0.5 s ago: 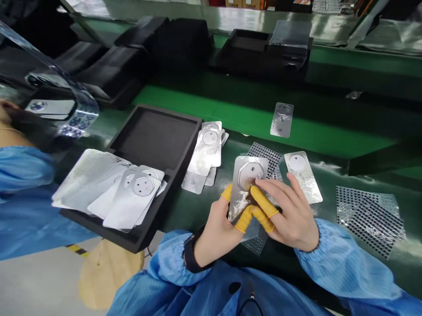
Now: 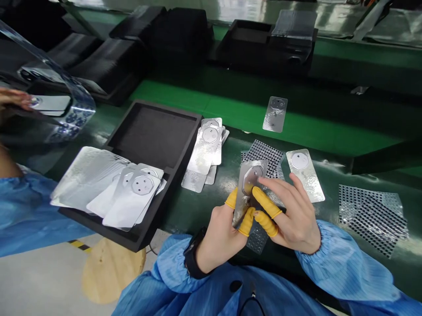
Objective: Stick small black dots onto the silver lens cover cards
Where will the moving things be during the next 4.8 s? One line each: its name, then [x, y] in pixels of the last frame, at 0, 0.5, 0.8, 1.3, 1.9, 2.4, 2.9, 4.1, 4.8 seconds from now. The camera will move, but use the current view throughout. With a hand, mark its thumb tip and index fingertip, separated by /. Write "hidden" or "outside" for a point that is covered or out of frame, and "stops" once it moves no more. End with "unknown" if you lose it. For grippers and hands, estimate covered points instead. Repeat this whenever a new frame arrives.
silver lens cover card: [248, 191] [247, 193] [203, 183] [232, 217] [236, 222] [234, 212] [218, 204] [215, 202] [141, 202]
partly used clear sheet of black dots: [257, 235] [257, 235] [257, 235] [252, 220] [243, 228] [249, 224] [229, 228] stops
left hand: [250, 210]/[254, 202] [247, 216]/[256, 202] [212, 192]/[201, 168] [243, 212]/[243, 213] [241, 216]/[248, 215] [236, 209]/[243, 205] [219, 207]/[203, 176] [207, 205]/[201, 185] [148, 133]/[145, 118]
right hand: [261, 212]/[258, 203] [253, 225]/[247, 190] [252, 223]/[249, 201] [259, 234]/[251, 227] [252, 217]/[242, 214] [247, 204]/[242, 201] [232, 194]/[224, 196] [243, 212]/[234, 188] [252, 216]/[240, 201]

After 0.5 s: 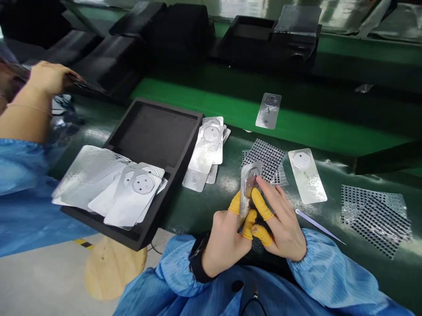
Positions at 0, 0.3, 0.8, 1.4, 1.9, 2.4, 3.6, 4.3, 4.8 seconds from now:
silver lens cover card: [249, 193] [203, 183] [234, 217] [238, 222] [235, 212] [221, 204] [217, 202] [142, 202] [142, 202]
silver lens cover card: [268, 111] [268, 111] [268, 111] [268, 111] [268, 111] [268, 111] [268, 111] [268, 111] [229, 127]
partly used clear sheet of black dots: [261, 238] [261, 238] [254, 221] [245, 228] [250, 225] [231, 229] stops
left hand: [249, 216]/[258, 202] [214, 192]/[202, 168] [244, 212]/[245, 213] [243, 216]/[249, 215] [237, 209]/[244, 205] [220, 208]/[204, 176] [209, 205]/[202, 185] [148, 132]/[145, 117] unknown
right hand: [255, 225]/[249, 191] [254, 223]/[251, 201] [261, 234]/[252, 227] [253, 217]/[243, 214] [248, 204]/[244, 200] [234, 194]/[226, 197] [245, 212]/[235, 189] [254, 216]/[242, 201] unknown

